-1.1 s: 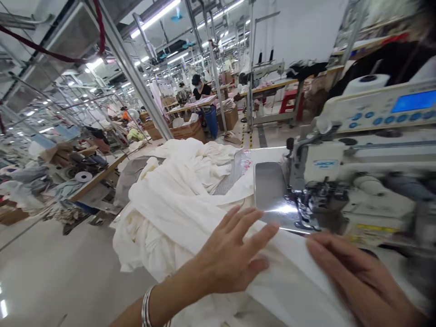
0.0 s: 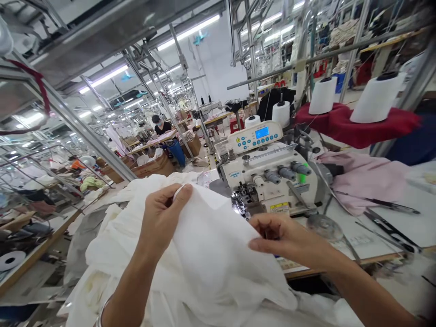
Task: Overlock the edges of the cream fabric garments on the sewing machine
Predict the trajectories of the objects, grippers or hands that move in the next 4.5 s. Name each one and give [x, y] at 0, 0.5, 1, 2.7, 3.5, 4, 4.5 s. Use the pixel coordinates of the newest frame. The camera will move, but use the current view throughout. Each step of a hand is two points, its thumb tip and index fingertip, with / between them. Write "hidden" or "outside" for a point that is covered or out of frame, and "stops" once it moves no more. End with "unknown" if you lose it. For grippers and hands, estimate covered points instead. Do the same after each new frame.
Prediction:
cream fabric garment: [218, 250] [238, 273] [236, 258] [227, 242] [222, 224] [222, 217] [221, 223]
left hand: [191, 185]/[189, 202] [235, 216]/[228, 234] [228, 216]/[229, 211] [201, 236]/[204, 247] [198, 198]/[200, 207] [201, 200]/[199, 193] [191, 240]/[194, 236]
right hand: [246, 240]/[248, 241] [262, 269]/[242, 250] [249, 231]/[255, 229] unknown

